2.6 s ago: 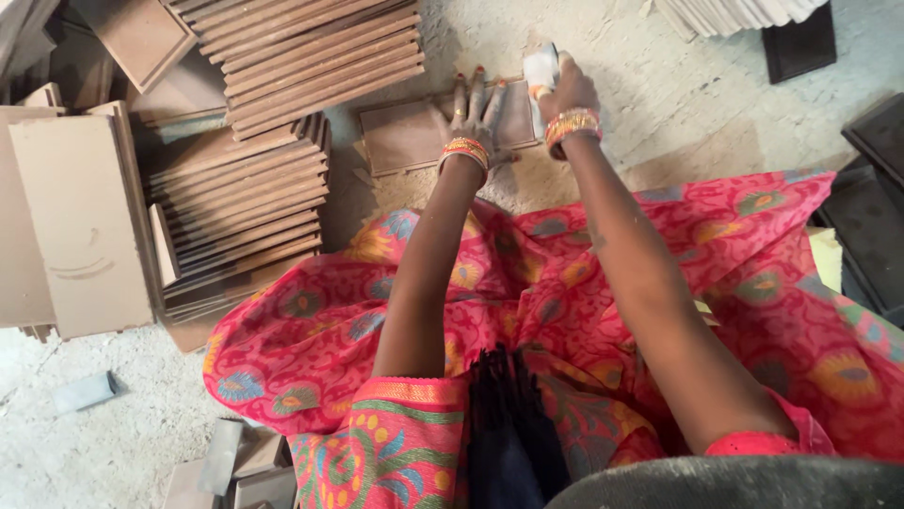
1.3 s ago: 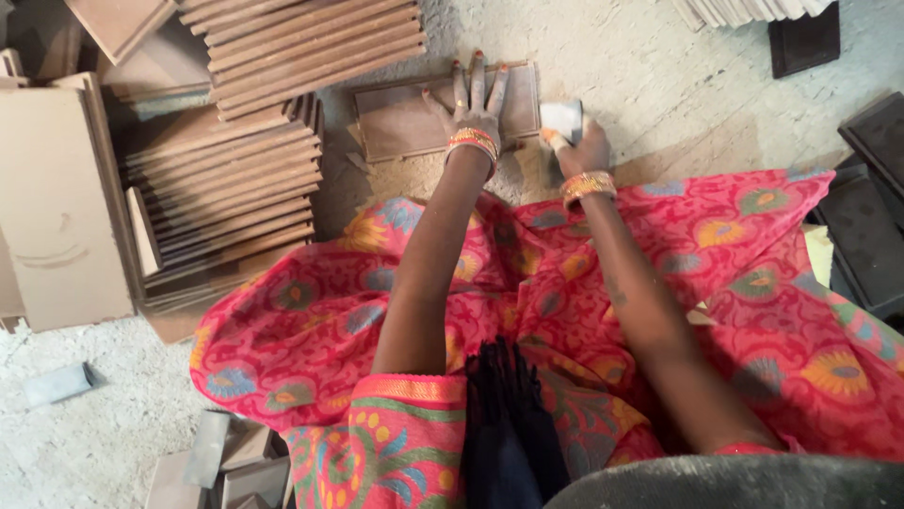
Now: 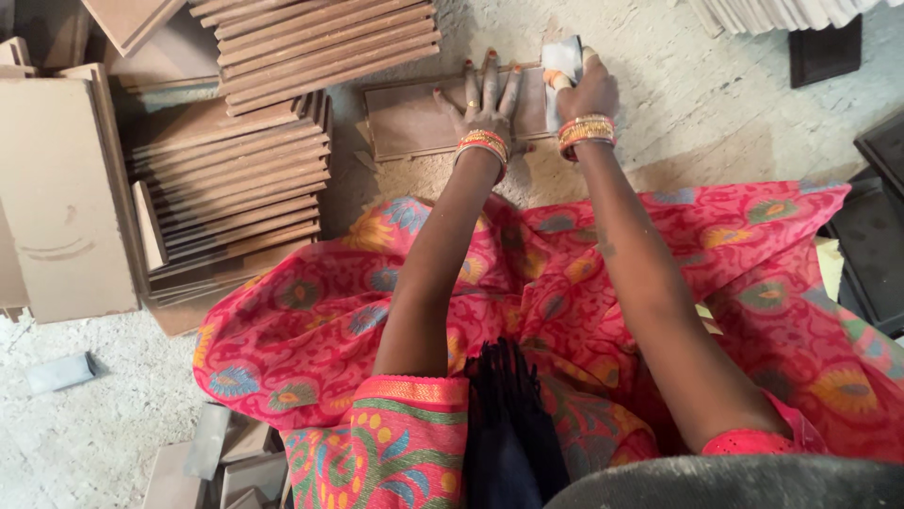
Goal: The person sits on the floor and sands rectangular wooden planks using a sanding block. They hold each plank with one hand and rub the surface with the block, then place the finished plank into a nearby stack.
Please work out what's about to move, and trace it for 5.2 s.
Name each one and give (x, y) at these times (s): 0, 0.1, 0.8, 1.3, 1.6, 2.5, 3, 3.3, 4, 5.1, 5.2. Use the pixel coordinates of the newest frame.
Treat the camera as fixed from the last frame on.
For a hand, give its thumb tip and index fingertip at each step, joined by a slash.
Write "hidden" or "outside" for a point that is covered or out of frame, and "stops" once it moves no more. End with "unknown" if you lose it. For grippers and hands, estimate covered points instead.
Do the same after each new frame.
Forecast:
brown rectangular wooden plank: (459, 115) (460, 114) (461, 110) (461, 106) (463, 107) (465, 102) (464, 105) (464, 103) (463, 102) (509, 55) (511, 56)
grey sanding block: (561, 73) (562, 78) (559, 100) (584, 109) (578, 135) (578, 91) (576, 85) (571, 90) (564, 58) (559, 130) (551, 132)
left hand: (534, 150)/(519, 60) (535, 152)/(519, 61) (534, 145)/(517, 54) (533, 140)/(521, 55) (518, 125)/(527, 44) (507, 109)/(529, 39) (541, 143)/(528, 46) (545, 143)/(527, 44) (544, 145)/(525, 45) (501, 149)/(533, 53) (498, 158)/(523, 55)
right hand: (549, 72)/(576, 53) (554, 78)/(578, 53) (568, 108)/(576, 69) (568, 106)/(595, 92) (560, 136)/(585, 124) (566, 101)/(600, 79) (570, 97)/(595, 71) (571, 98)/(590, 72) (567, 72)/(581, 34) (535, 128)/(561, 120) (529, 132)/(558, 128)

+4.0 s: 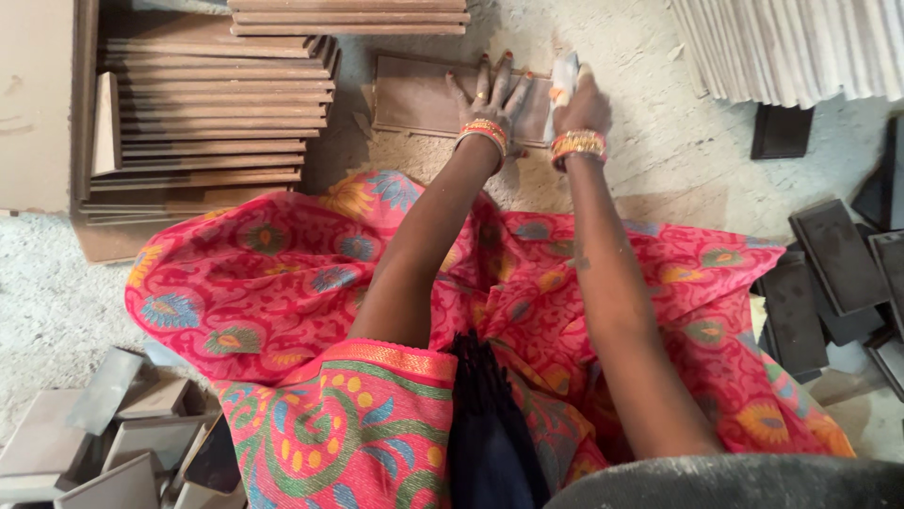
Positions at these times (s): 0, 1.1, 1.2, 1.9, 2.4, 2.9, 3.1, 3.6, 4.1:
brown rectangular wooden plank: (463, 100) (516, 68) (518, 69) (536, 72) hidden hidden hidden (534, 72) (535, 78)
grey sanding block: (562, 88) (545, 151) (537, 152) (578, 110) (600, 26) (545, 152) (558, 126) (552, 152) (570, 109)
left hand: (530, 160)/(532, 64) (490, 155)/(538, 73) (485, 162)/(529, 72) (506, 187)/(536, 85) unknown
right hand: (562, 101)/(581, 71) (525, 143)/(548, 142) (518, 146)/(544, 150) (570, 108)/(596, 108) (597, 21)/(614, 9) (533, 149)/(562, 152) (541, 115)/(577, 109) (528, 153)/(561, 150) (551, 106)/(593, 97)

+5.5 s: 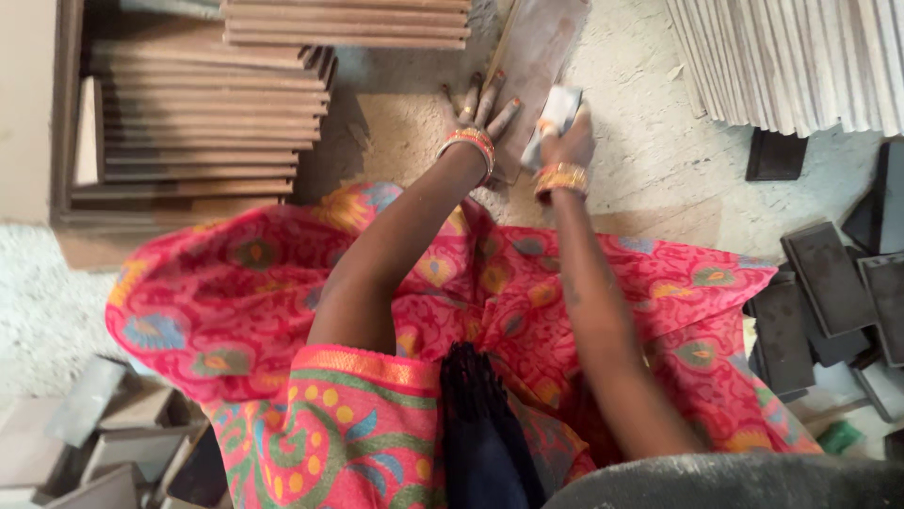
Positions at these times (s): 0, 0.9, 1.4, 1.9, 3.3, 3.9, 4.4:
grey sanding block: (555, 119) (537, 162) (557, 121) (600, 36) (575, 92) (562, 104) (581, 47)
left hand: (504, 195)/(520, 101) (484, 171)/(525, 88) (505, 182)/(523, 88) (494, 190)/(528, 96) stops
right hand: (542, 120)/(578, 101) (528, 168)/(552, 147) (545, 119)/(583, 102) (579, 29)/(626, 7) (559, 82)/(595, 62) (551, 100)/(590, 79) (564, 39)/(597, 16)

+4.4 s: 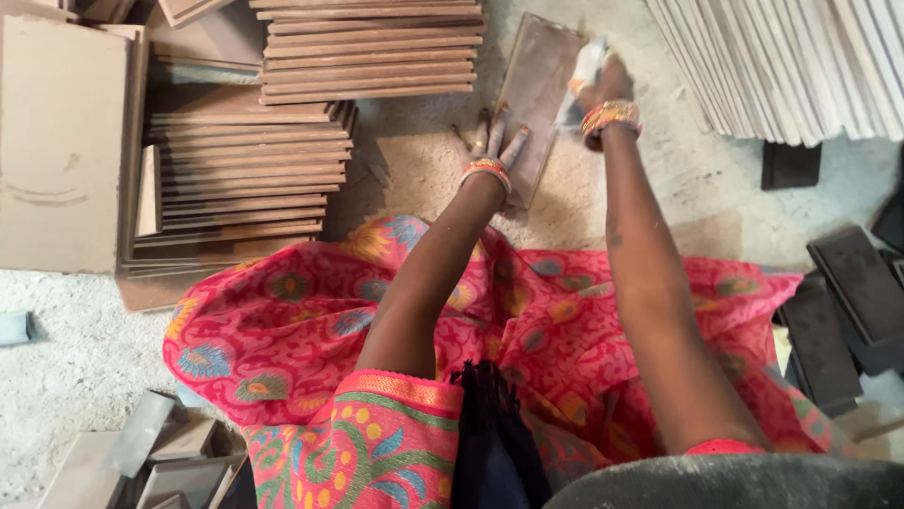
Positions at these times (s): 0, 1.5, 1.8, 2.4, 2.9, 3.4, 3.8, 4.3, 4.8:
brown rectangular wooden plank: (534, 110) (466, 169) (472, 175) (474, 166) stops
grey sanding block: (585, 75) (559, 205) (564, 187) (567, 176) (571, 194) (578, 198) (576, 207) (576, 184) (578, 156)
left hand: (511, 212)/(530, 123) (515, 209)/(527, 143) (523, 222)/(530, 155) (525, 212)/(535, 143) (530, 213)/(538, 139) (528, 204)/(545, 133) (532, 221)/(542, 144) stops
right hand: (569, 69)/(598, 45) (549, 209)/(578, 197) (563, 186)/(589, 161) (567, 175)/(596, 144) (562, 193)/(591, 172) (566, 195)/(588, 178) (565, 208)/(590, 193) (574, 177)/(592, 152) (570, 151)/(598, 123)

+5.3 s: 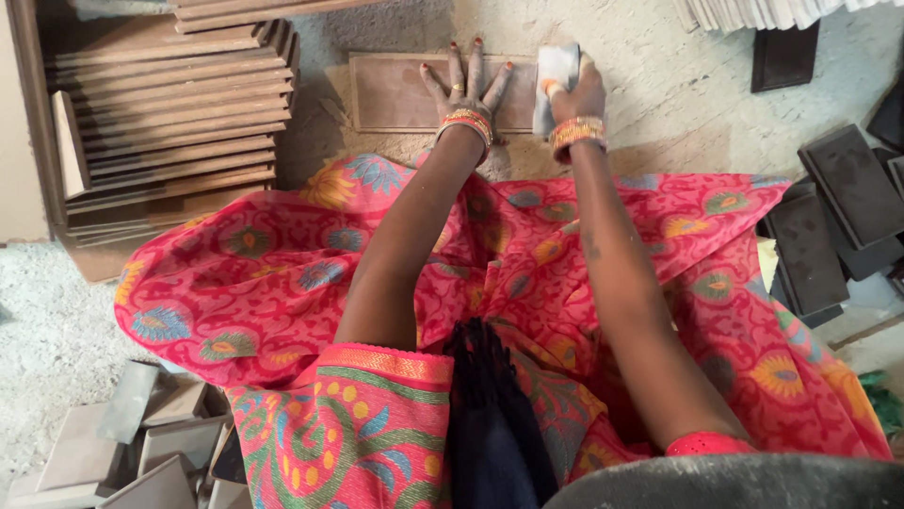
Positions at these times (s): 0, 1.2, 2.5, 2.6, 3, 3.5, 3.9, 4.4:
brown rectangular wooden plank: (445, 93) (445, 95) (446, 91) (444, 91) (444, 91) (457, 26) outside (457, 16)
grey sanding block: (555, 81) (555, 124) (554, 97) (552, 120) (596, 106) outside outside outside
left hand: (510, 147)/(514, 54) (511, 146)/(514, 56) (510, 145)/(509, 51) (505, 127)/(514, 44) (532, 82)/(536, 56) outside outside (483, 24)/outside
right hand: (542, 75)/(576, 47) (541, 125)/(571, 104) (533, 84)/(571, 43) (535, 120)/(557, 85) (573, 101)/(599, 84) outside outside (499, 24)/outside

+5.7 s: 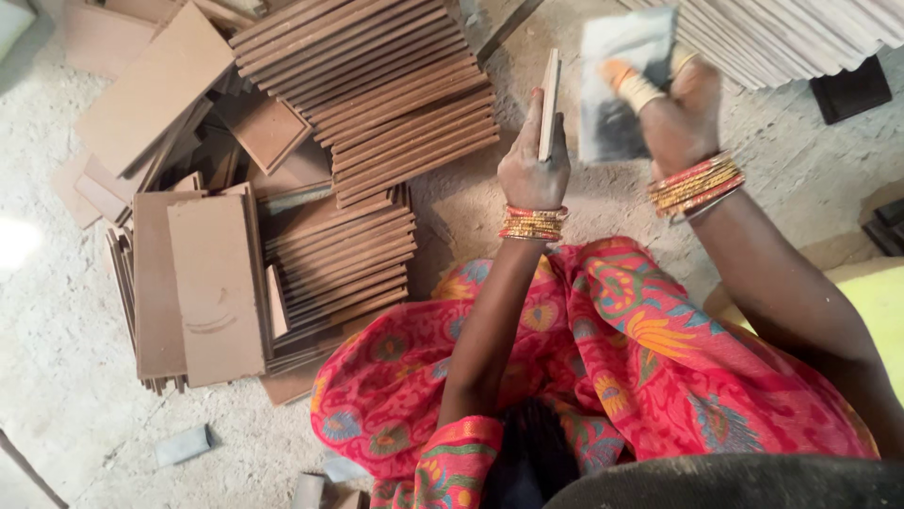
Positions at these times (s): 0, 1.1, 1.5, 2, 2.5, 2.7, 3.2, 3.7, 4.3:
brown rectangular wooden plank: (548, 116) (569, 122) (573, 125) (509, 127) (514, 157) (492, 207) (491, 227) (510, 217) (514, 220)
grey sanding block: (624, 85) (613, 80) (612, 92) (570, 98) (550, 97) (483, 188) (543, 189) (479, 263) (491, 259)
left hand: (558, 120)/(537, 87) (574, 144)/(551, 94) (570, 154)/(554, 100) (528, 145)/(507, 116) (522, 172)/(508, 143) (484, 226)/(469, 227) (483, 251)/(473, 230) (497, 265)/(486, 247) (493, 269)/(489, 255)
right hand: (614, 79)/(617, 72) (598, 60)/(629, 45) (611, 87)/(640, 56) (589, 106)/(579, 83) (557, 111)/(547, 92) (523, 231)/(480, 173) (560, 205)/(553, 189) (511, 282)/(471, 257) (512, 272)/(475, 252)

